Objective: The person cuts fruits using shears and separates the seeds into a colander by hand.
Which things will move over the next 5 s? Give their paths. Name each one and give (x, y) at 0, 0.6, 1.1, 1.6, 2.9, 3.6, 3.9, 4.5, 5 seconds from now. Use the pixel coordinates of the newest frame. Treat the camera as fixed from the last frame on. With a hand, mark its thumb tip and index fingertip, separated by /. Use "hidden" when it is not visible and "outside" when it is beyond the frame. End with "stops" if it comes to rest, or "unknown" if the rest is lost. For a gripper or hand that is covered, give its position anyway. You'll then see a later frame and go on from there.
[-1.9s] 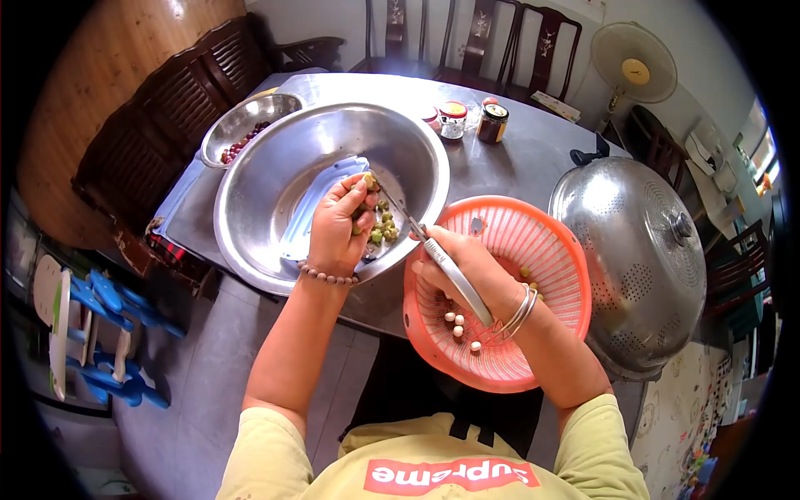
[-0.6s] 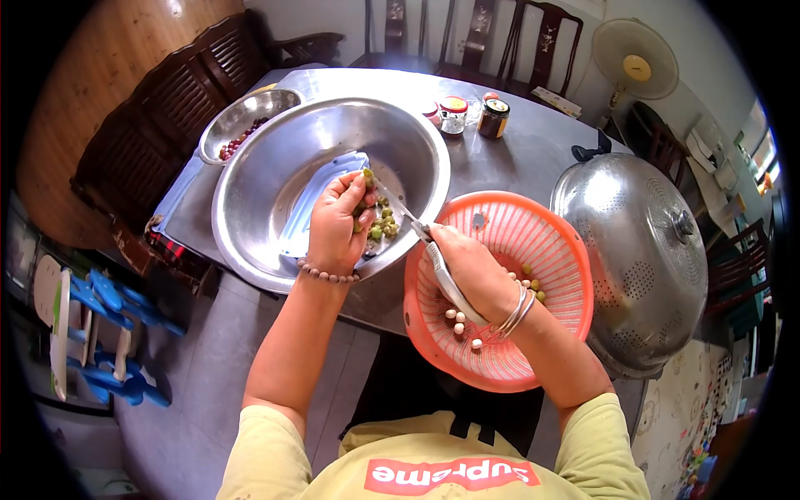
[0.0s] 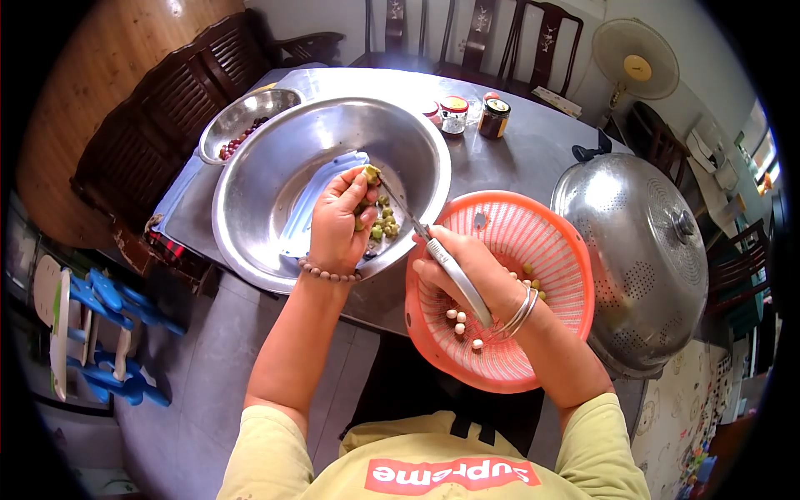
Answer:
grey-handled metal shears: (432, 246) (432, 241) (431, 245) (435, 248) (434, 242) (438, 242) (457, 253) (513, 252) (463, 251)
small green fruit with white seed: (371, 174) (370, 177) (372, 182) (376, 179) (379, 177) (390, 184) (378, 181) hidden hidden
handful of small green fruits: (359, 216) (360, 216) (351, 195) (350, 194) (352, 193) (365, 200) (355, 198) (404, 219) (370, 205)
left hand: (359, 177)/(366, 171) (359, 177)/(373, 168) (366, 181)/(371, 169) (366, 180)/(370, 170) (372, 182)/(372, 173) (390, 184)/(390, 183) (379, 180)/(377, 181) (426, 234)/(436, 222) (393, 202)/(389, 190)
right hand: (423, 267)/(428, 253) (438, 254)/(433, 226) (434, 256)/(431, 241) (425, 270)/(425, 261) (427, 264)/(431, 250) (450, 253)/(442, 229) (471, 265)/(464, 244) (509, 270)/(513, 255) (471, 267)/(463, 238)

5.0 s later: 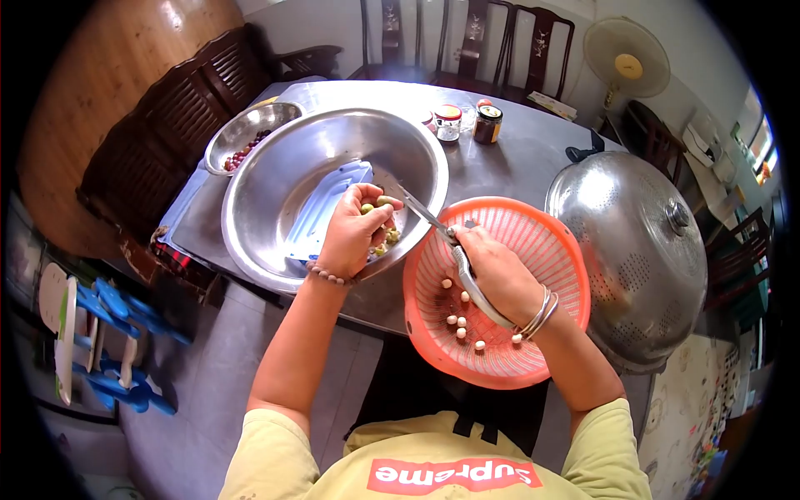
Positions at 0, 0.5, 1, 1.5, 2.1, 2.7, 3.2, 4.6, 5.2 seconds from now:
grey-handled metal shears: (456, 249) (452, 249) (444, 248) (434, 249) (431, 248) (436, 245) (432, 249) (432, 244) (428, 248)
small green fruit with white seed: (381, 203) (380, 197) (379, 189) (377, 188) (375, 190) (376, 185) stops
handful of small green fruits: (368, 209) (360, 206) (362, 213) (362, 224) (362, 218) stops
left hand: (388, 205)/(385, 195) (379, 204)/(380, 188) (373, 192)/(373, 193) (367, 190)/(365, 196) (362, 186)/(367, 192) (363, 182)/(374, 184) stops
right hand: (464, 264)/(456, 237) (461, 260)/(453, 236) (453, 261)/(443, 235) (444, 261)/(432, 235) (430, 260)/(430, 244) (436, 259)/(435, 228) (429, 266)/(429, 239) (431, 259)/(435, 226) (422, 266)/(426, 252)

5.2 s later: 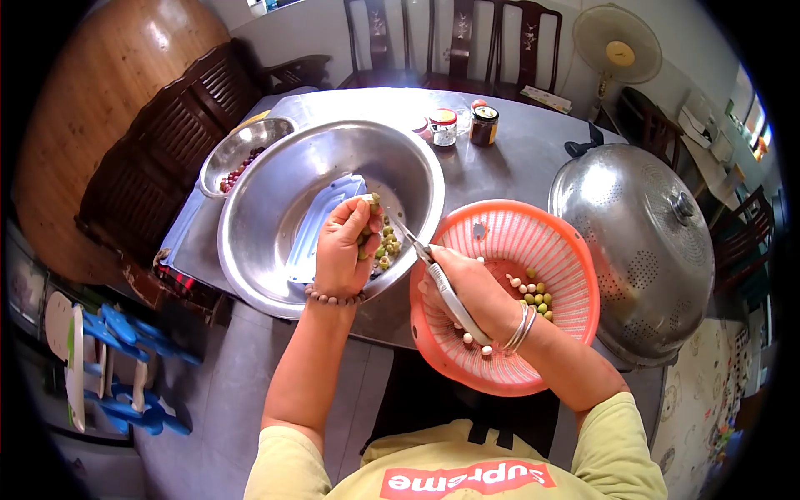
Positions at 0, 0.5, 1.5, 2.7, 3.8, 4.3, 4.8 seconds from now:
handful of small green fruits: (364, 237) (366, 236) (362, 238) (358, 219) (354, 214) stops
right hand: (427, 284)/(430, 269) (435, 277)/(437, 250) (434, 277)/(435, 255) (436, 280)/(439, 247) (434, 274)/(439, 254) (439, 273)/(439, 246) (431, 283)/(436, 273)

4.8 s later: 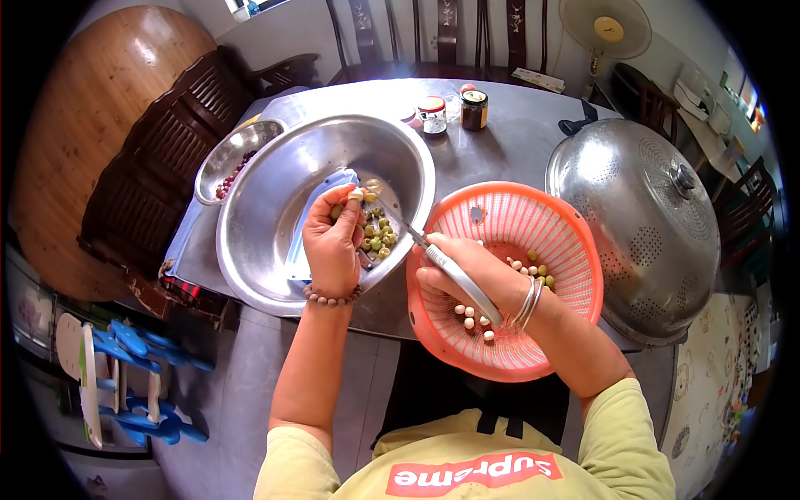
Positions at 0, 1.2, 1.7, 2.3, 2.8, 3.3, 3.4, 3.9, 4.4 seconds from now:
grey-handled metal shears: (430, 251) (494, 230) (454, 254) (447, 252) (444, 251) (436, 252) (435, 252) (431, 254) (435, 249)
small green fruit with white seed: (356, 195) (426, 227) hidden hidden hidden hidden hidden hidden hidden
handful of small green fruits: (338, 212) (393, 234) (370, 221) (364, 231) (365, 242) (362, 242) (361, 242) (356, 239) (354, 237)
left hand: (355, 197)/(355, 188) (409, 234)/(425, 215) (383, 225)/(380, 208) (368, 200)/(375, 204) (369, 203)/(376, 198) (361, 200)/(370, 202) (361, 199)/(368, 202) (350, 196)/(366, 200) (350, 197)/(354, 186)
right hand: (425, 273)/(430, 262) (487, 260)/(493, 244) (460, 271)/(457, 259) (455, 267)/(452, 256) (456, 262)/(446, 241) (453, 260)/(441, 231) (453, 262)/(441, 234) (439, 264)/(432, 243) (432, 272)/(431, 245)

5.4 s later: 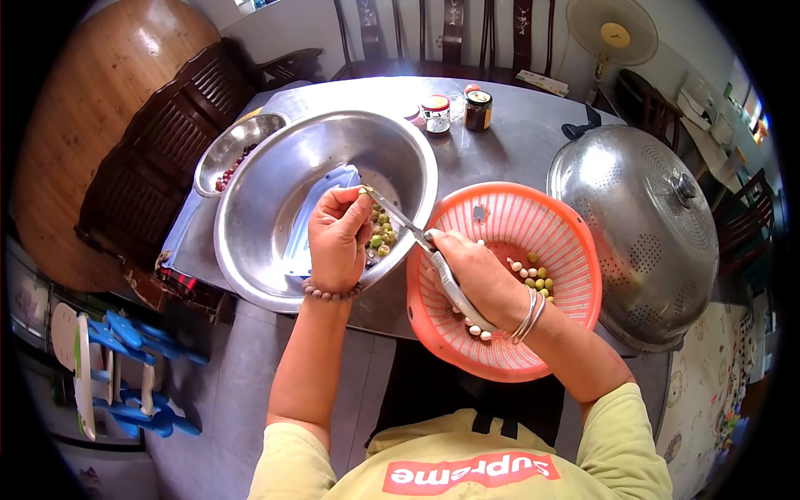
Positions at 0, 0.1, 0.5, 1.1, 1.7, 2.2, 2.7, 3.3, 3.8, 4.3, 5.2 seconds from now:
right hand: (439, 262)/(430, 244) (440, 262)/(431, 246) (438, 267)/(432, 255) (442, 260)/(435, 228) (440, 260)/(433, 241) (432, 270)/(431, 250) (433, 266)/(432, 234) (448, 260)/(439, 240) (438, 272)/(437, 263) (434, 271)/(436, 258) (440, 265)/(436, 243)

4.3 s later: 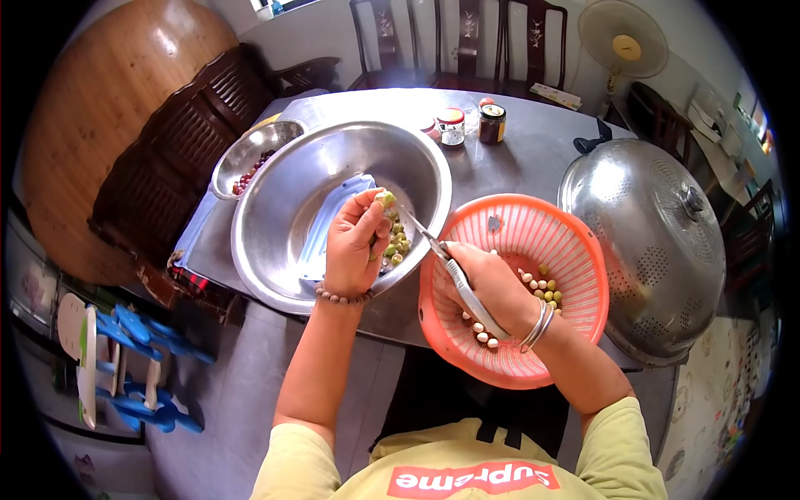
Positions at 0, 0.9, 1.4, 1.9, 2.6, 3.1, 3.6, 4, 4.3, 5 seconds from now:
grey-handled metal shears: (448, 260) (446, 262) (446, 266) (447, 266) (443, 259) (438, 267) (486, 242) (512, 234) (505, 237) (461, 262)
small green fruit with white seed: (385, 199) (381, 204) (385, 202) (389, 200) (378, 195) (350, 195) (359, 194) (449, 253) hidden hidden
handful of small green fruits: (371, 240) (370, 239) (370, 239) (371, 238) (366, 234) (358, 228) (363, 233) (412, 248) (400, 244) (386, 233)
left hand: (376, 202)/(380, 192) (379, 205)/(384, 196) (380, 204)/(385, 199) (379, 202)/(387, 198) (367, 199)/(372, 186) (343, 195)/(350, 187) (348, 196)/(354, 194) (433, 254)/(450, 240) (417, 225)/(420, 221) (381, 208)/(387, 210)
right hand: (445, 279)/(447, 267) (451, 274)/(449, 252) (439, 290)/(434, 277) (447, 289)/(433, 286) (448, 271)/(423, 277) (442, 288)/(429, 292) (481, 269)/(486, 271) (505, 259)/(503, 261) (498, 260)/(480, 245) (454, 290)/(464, 277)

